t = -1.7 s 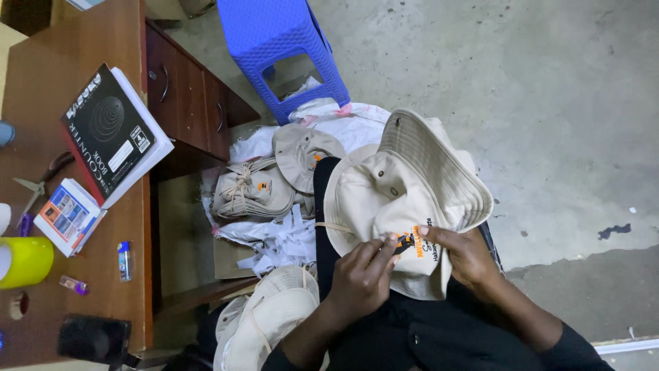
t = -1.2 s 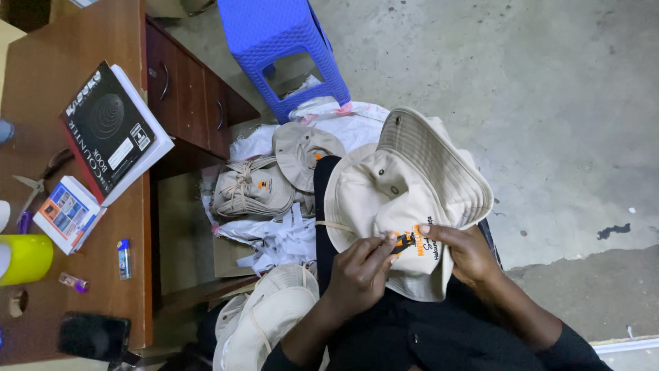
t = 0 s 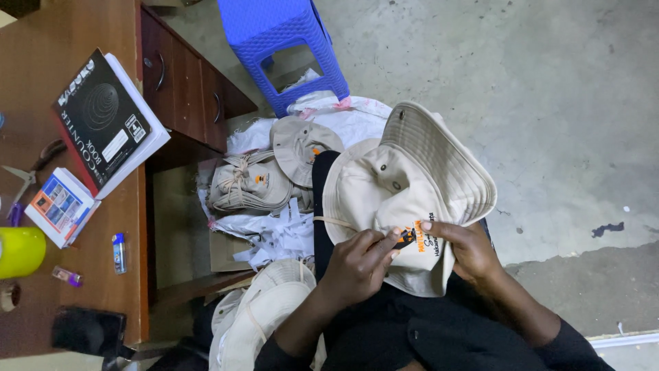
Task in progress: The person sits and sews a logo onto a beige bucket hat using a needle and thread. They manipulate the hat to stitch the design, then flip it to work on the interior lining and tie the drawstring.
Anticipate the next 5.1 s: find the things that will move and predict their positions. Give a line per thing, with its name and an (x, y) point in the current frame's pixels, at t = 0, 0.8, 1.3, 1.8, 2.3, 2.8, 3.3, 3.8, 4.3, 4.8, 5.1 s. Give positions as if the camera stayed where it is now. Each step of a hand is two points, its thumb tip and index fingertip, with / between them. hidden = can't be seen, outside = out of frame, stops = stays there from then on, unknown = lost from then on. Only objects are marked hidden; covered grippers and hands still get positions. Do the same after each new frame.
right hand: (428, 231)/(421, 205) (428, 233)/(424, 206) (429, 229)/(417, 230) (429, 231)/(418, 219) (428, 230)/(416, 217) (424, 233)/(418, 209) (421, 238)/(420, 202) (422, 227)/(419, 206) stops

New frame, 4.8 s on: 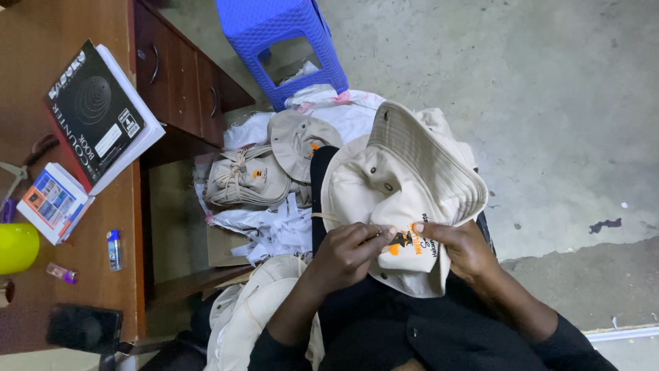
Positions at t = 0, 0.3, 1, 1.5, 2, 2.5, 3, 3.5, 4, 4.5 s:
left hand: (383, 246)/(394, 234) (388, 247)/(392, 236) (391, 255)/(397, 241) (391, 246)/(394, 233) (391, 262)/(392, 239) (392, 258)/(396, 237) (395, 254)/(395, 232) (394, 259)/(398, 238) (393, 258)/(399, 237) (397, 255)/(396, 232)

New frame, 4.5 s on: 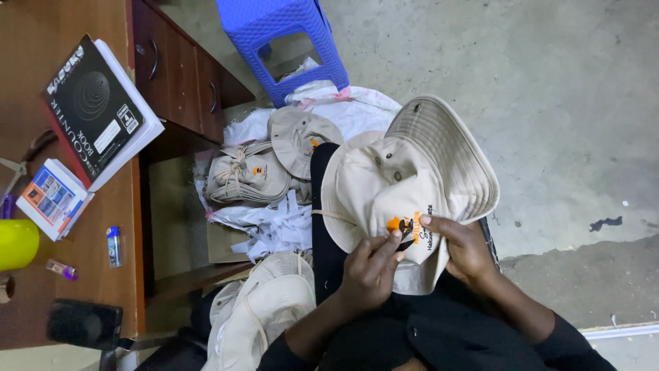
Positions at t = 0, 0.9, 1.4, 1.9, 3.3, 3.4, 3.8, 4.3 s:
left hand: (398, 255)/(397, 232) (386, 254)/(394, 236) (388, 254)/(390, 233) (389, 253)/(391, 231) (394, 252)/(392, 230) (394, 251)/(393, 232) (388, 247)/(390, 228) (387, 243)/(396, 232)
right hand: (428, 224)/(417, 217) (425, 232)/(419, 215) (430, 229)/(421, 218) (427, 233)/(421, 212) (436, 227)/(422, 228) (434, 227)/(419, 227) (433, 230)/(421, 229) (432, 237)/(426, 214)

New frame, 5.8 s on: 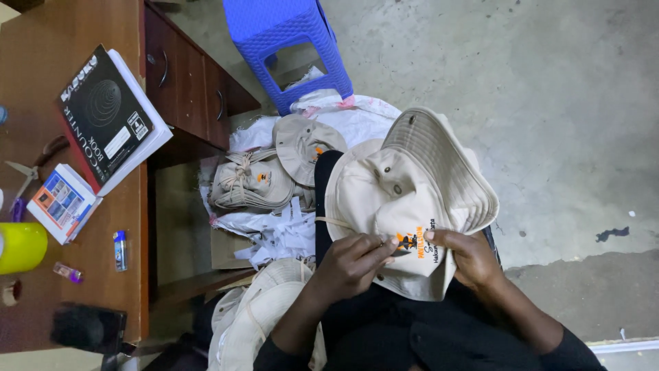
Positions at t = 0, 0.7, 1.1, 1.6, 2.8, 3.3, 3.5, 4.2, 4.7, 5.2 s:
beige bucket hat with orange logo: (413, 203) (410, 208) (408, 212) (409, 208) (405, 198) (410, 203) (405, 200) (404, 188) (403, 188) (400, 201)
left hand: (393, 256)/(399, 242) (389, 261)/(396, 253) (389, 260)/(396, 257) (388, 262)/(395, 249) (369, 241)/(354, 206) (359, 203)/(349, 182) (411, 250)/(424, 230) (353, 219)/(361, 209) (375, 204)/(374, 203) (379, 227)/(379, 232)
right hand: (437, 249)/(431, 223) (435, 247)/(424, 226) (433, 243)/(424, 233) (432, 241)/(420, 220) (438, 220)/(437, 202) (447, 222)/(438, 209) (435, 228)/(433, 213) (394, 240)/(391, 234) (402, 232)/(407, 204) (405, 202)/(403, 198)

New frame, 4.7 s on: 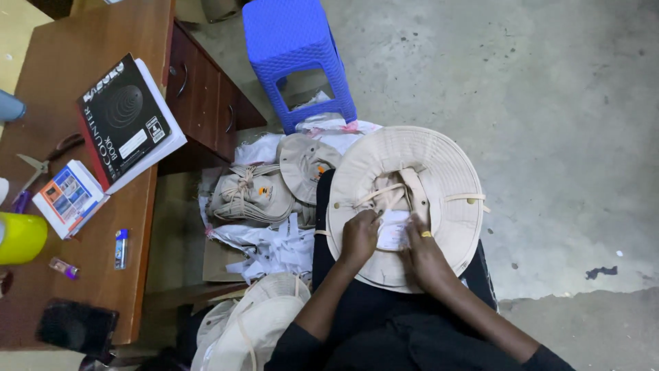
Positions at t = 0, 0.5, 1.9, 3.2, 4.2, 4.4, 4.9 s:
beige bucket hat with orange logo: (405, 208) (402, 220) (398, 224) (402, 225) (404, 225) (416, 209) (419, 225)
left hand: (377, 221)/(376, 220) (380, 243)/(380, 248) (383, 235)/(387, 228) (392, 227)/(389, 230) (383, 253)/(383, 248) (363, 234)/(367, 221) (398, 246)/(379, 225)
right hand: (402, 249)/(408, 223) (406, 222)/(404, 218) (392, 240)/(393, 235) (401, 232)/(401, 229) (397, 251)/(389, 240) (398, 232)/(404, 223) (390, 216)/(389, 216)

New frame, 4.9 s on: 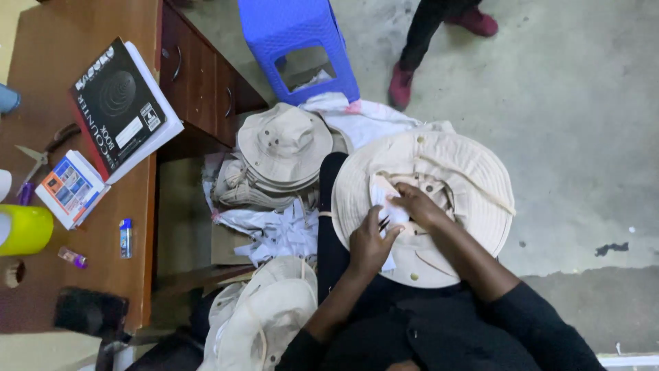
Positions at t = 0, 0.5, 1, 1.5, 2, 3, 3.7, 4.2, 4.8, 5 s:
beige bucket hat with orange logo: (422, 208) (423, 213) (421, 211) (424, 210) (422, 211) (418, 223) (425, 218) (420, 219) stops
left hand: (400, 230)/(381, 209) (392, 229)/(388, 225) (386, 227)/(386, 225) (355, 214)/(358, 207) (384, 223)/(387, 216) (363, 210)/(366, 217) (277, 215)/(278, 206) (366, 233)/(369, 228) (366, 224)/(369, 225) (366, 227)/(368, 234)
right hand: (392, 200)/(391, 199) (392, 202)/(395, 205) (394, 200)/(391, 196) (402, 214)/(380, 204) (388, 221)/(390, 214) (395, 220)/(388, 219) (404, 231)/(409, 220) (383, 224)/(381, 219) (384, 216)/(383, 213) (385, 212)/(384, 210)

